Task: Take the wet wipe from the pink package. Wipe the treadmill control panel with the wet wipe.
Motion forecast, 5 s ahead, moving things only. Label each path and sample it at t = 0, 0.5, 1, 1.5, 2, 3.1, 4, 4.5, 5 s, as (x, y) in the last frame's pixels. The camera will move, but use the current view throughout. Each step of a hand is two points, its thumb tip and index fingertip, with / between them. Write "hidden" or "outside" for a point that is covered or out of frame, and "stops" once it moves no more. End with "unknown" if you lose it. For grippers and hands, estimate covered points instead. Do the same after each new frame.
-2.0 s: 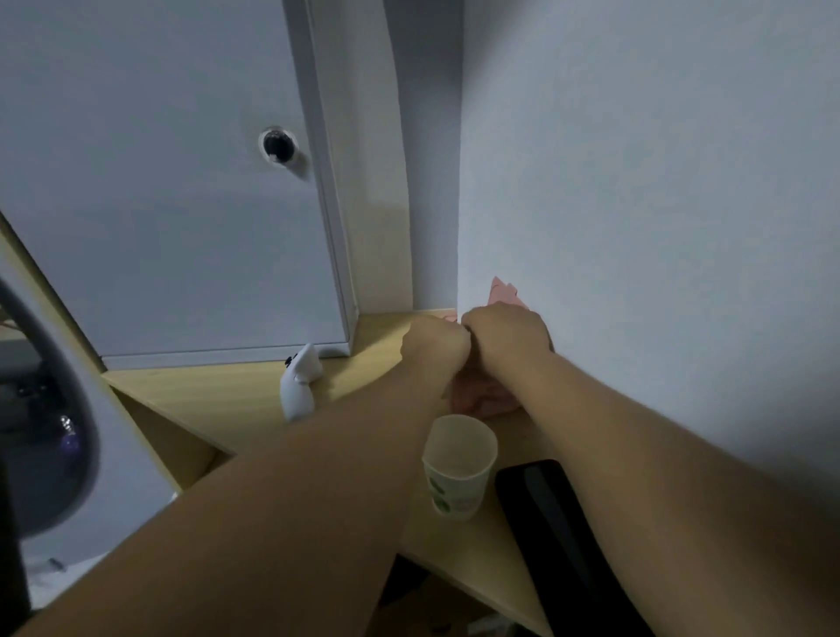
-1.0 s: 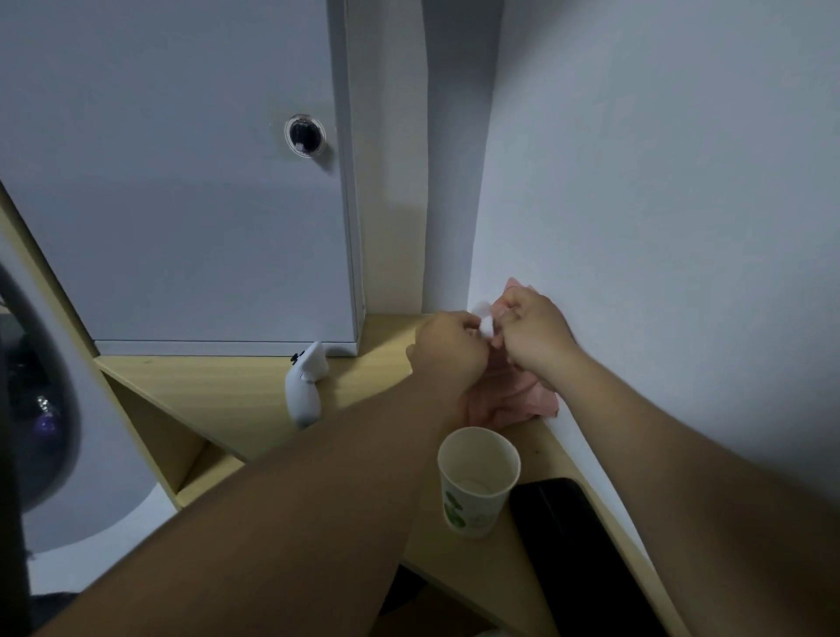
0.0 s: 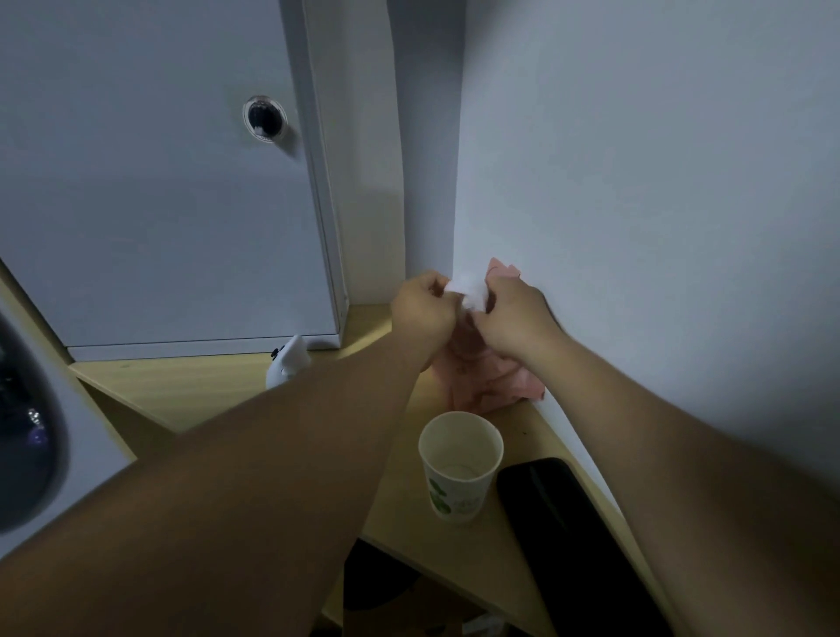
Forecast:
white wet wipe: (469, 292) (466, 276) (477, 220) (549, 24) hidden hidden hidden hidden hidden
left hand: (453, 299)/(456, 301) (452, 292)/(451, 270) (463, 255)/(447, 216) outside/(442, 50) unknown
right hand: (473, 307)/(477, 303) (496, 214)/(483, 228) (522, 145)/(497, 118) outside unknown

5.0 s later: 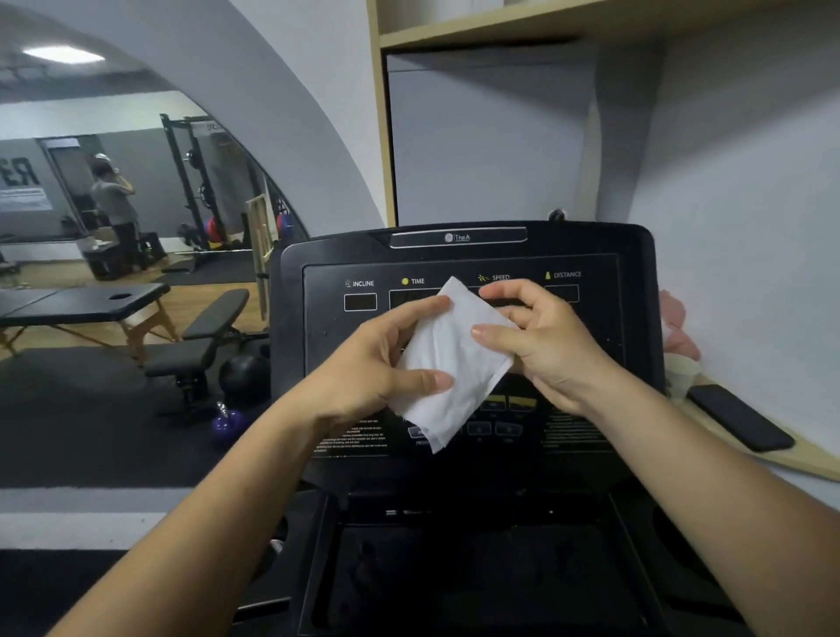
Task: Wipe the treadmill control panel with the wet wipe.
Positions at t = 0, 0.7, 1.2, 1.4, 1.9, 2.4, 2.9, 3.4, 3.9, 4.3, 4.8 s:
white wet wipe: (453, 360) (452, 352) (453, 254) (463, 255) (445, 252) (461, 230) (333, 257) (325, 254) (354, 272) (343, 252) (287, 270)
left hand: (449, 389)/(448, 310) (439, 363)/(442, 291) (346, 286)/(343, 250) (304, 266)/(286, 243) (309, 271)/(294, 243) (307, 274)/(296, 245) (295, 273)/(282, 241) (287, 275)/(272, 243) (319, 287)/(317, 265) (310, 283)/(310, 258) (284, 274)/(268, 250)
right hand: (473, 329)/(478, 300) (469, 335)/(479, 292) (491, 247)/(469, 221) (497, 252)/(473, 239) (466, 236)/(466, 201) (463, 218)/(490, 236) (328, 333)/(321, 284) (316, 327)/(303, 292) (372, 223)/(360, 212) (327, 254)/(329, 238) (296, 297)/(271, 262)

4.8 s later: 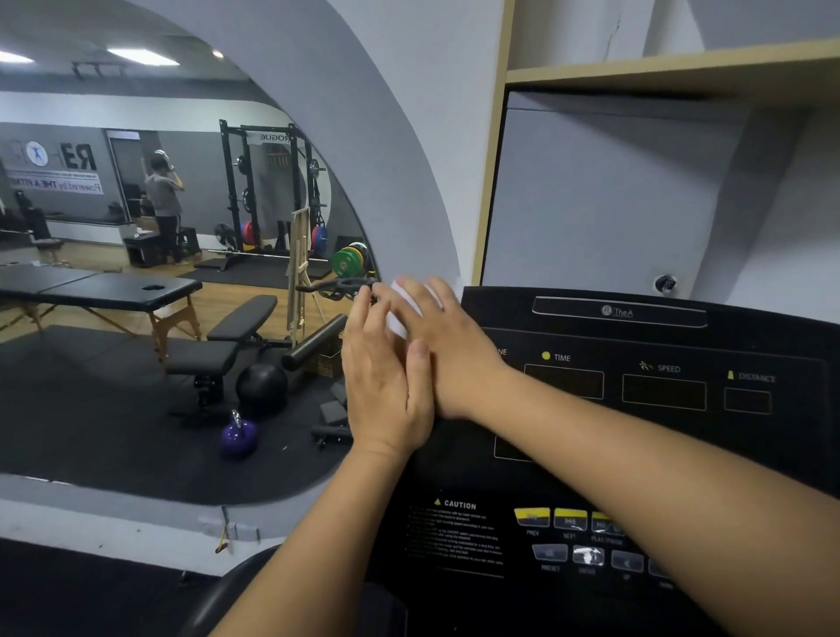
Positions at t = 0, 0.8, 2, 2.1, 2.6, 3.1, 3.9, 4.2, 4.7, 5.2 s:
white wet wipe: (396, 322) (445, 307) (413, 304) (389, 299) (447, 328) (421, 482) (416, 464) (448, 299) (424, 464) (424, 415)
left hand: (413, 336)/(388, 299) (420, 338)/(397, 297) (403, 339)/(385, 305) (390, 334)/(379, 309) (371, 333)/(377, 318) (377, 342)/(389, 331) (355, 347)/(404, 362) (359, 340)/(406, 354) (352, 349)/(398, 363) (346, 349)/(395, 369)
right hand: (404, 356)/(379, 309) (448, 304)/(466, 285) (418, 296)/(440, 286) (394, 309)/(404, 293) (431, 359)/(424, 298) (421, 564)/(393, 500) (415, 531)/(390, 459) (444, 335)/(439, 266) (408, 523)/(390, 456) (385, 437)/(387, 364)

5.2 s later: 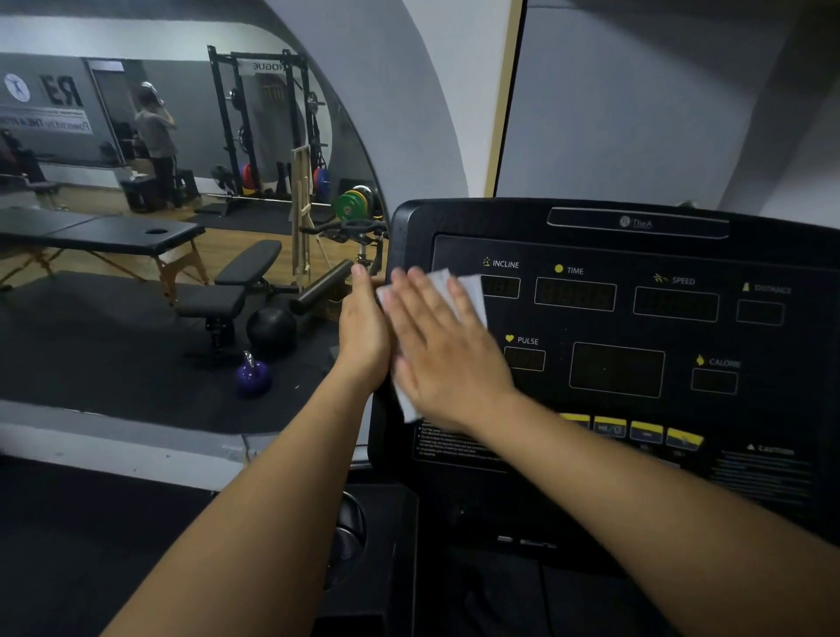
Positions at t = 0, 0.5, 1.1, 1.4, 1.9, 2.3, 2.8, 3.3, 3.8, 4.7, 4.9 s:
white wet wipe: (433, 328) (436, 317) (447, 257) (410, 403) (435, 261) (483, 399) (528, 241) (444, 241) (507, 233) (537, 235) (413, 218)
left hand: (355, 267)/(403, 289) (328, 285)/(384, 291) (348, 320)/(413, 328) (310, 347)/(391, 355) (271, 336)/(348, 332) (349, 278)/(383, 266) (457, 230)/(426, 192) (430, 226)/(399, 187) (432, 236)/(411, 201) (438, 238)/(407, 199) (435, 230)/(395, 182)
right hand: (396, 349)/(396, 279) (399, 354)/(390, 287) (432, 253)/(427, 186) (386, 448)/(361, 389) (408, 314)/(390, 249) (485, 429)/(436, 391) (519, 189)/(545, 212) (444, 203)/(458, 203) (506, 190)/(516, 203) (526, 194)/(534, 202) (418, 196)/(433, 201)

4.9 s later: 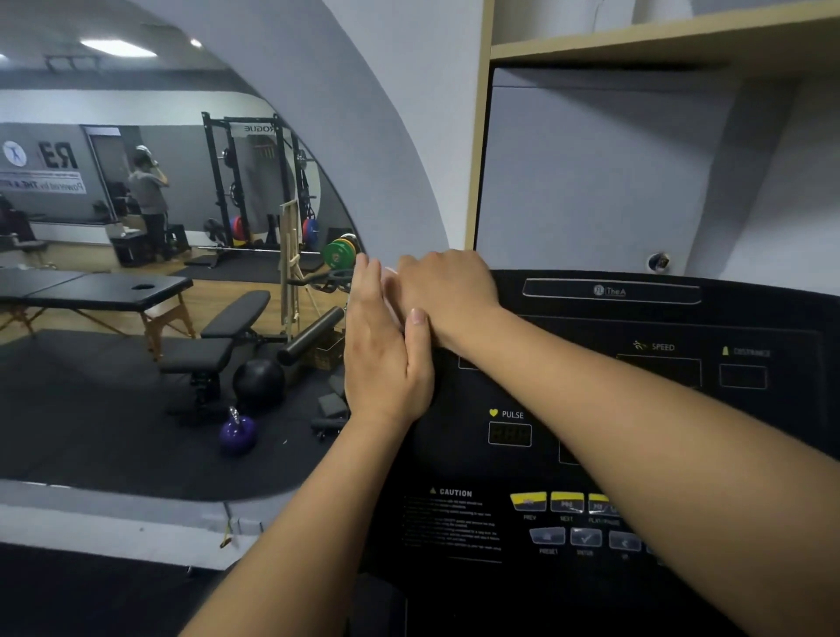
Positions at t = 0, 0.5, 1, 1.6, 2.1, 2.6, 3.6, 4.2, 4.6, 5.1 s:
white wet wipe: (391, 292) (669, 311) (498, 300) (525, 306) (780, 315) (553, 304) (526, 311) (761, 319) (709, 302) (421, 306)
left hand: (412, 308)/(370, 261) (434, 314)/(405, 268) (441, 319)/(409, 268) (446, 323)/(426, 270) (446, 323)/(431, 273) (447, 320)/(425, 266) (422, 314)/(397, 266) (427, 317)/(403, 273) (456, 323)/(419, 271) (438, 318)/(401, 264)
right hand: (394, 271)/(411, 273) (673, 270)/(683, 290) (484, 276)/(491, 268) (536, 270)/(530, 265) (794, 274)/(797, 313) (547, 258)/(558, 278) (533, 265)/(539, 275) (784, 276)/(776, 306) (711, 280)/(722, 303) (422, 261)/(445, 279)

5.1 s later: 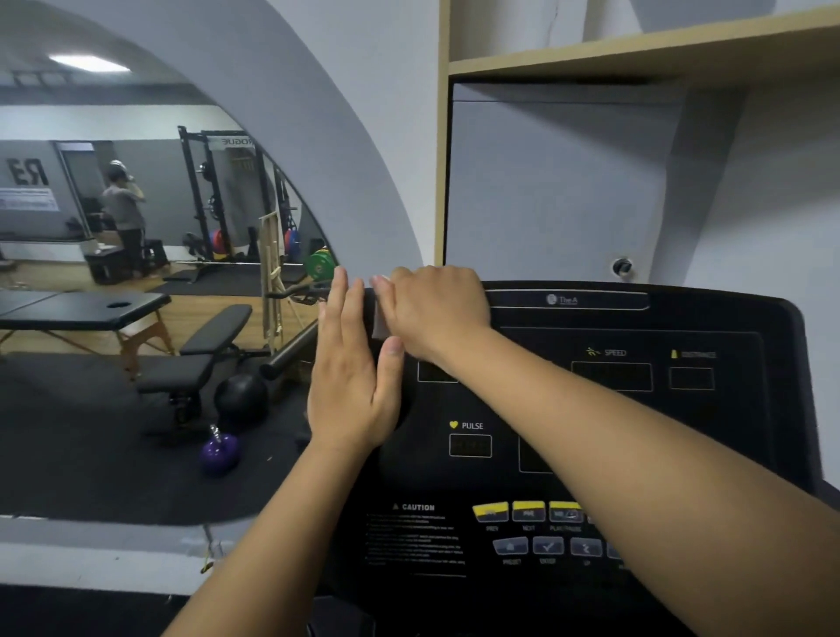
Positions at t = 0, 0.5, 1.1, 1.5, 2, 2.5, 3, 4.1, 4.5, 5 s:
white wet wipe: (379, 319) (389, 323) (512, 319) (383, 320) (358, 289) (368, 249) (377, 299) (388, 323) (396, 280) (404, 307)
left hand: (390, 331)/(354, 278) (384, 332)/(354, 280) (377, 345)/(345, 283) (362, 333)/(328, 286) (352, 328)/(314, 286) (360, 329)/(327, 286) (369, 329)/(352, 314) (379, 247)/(388, 254) (339, 266)/(331, 212) (418, 313)/(402, 296)
right hand: (377, 275)/(404, 291) (375, 292)/(394, 282) (486, 289)/(524, 291) (359, 294)/(391, 287) (333, 235)/(347, 269) (339, 176)/(349, 225) (313, 240)/(354, 276) (403, 280)/(383, 270) (451, 259)/(447, 227) (395, 287)/(388, 282)

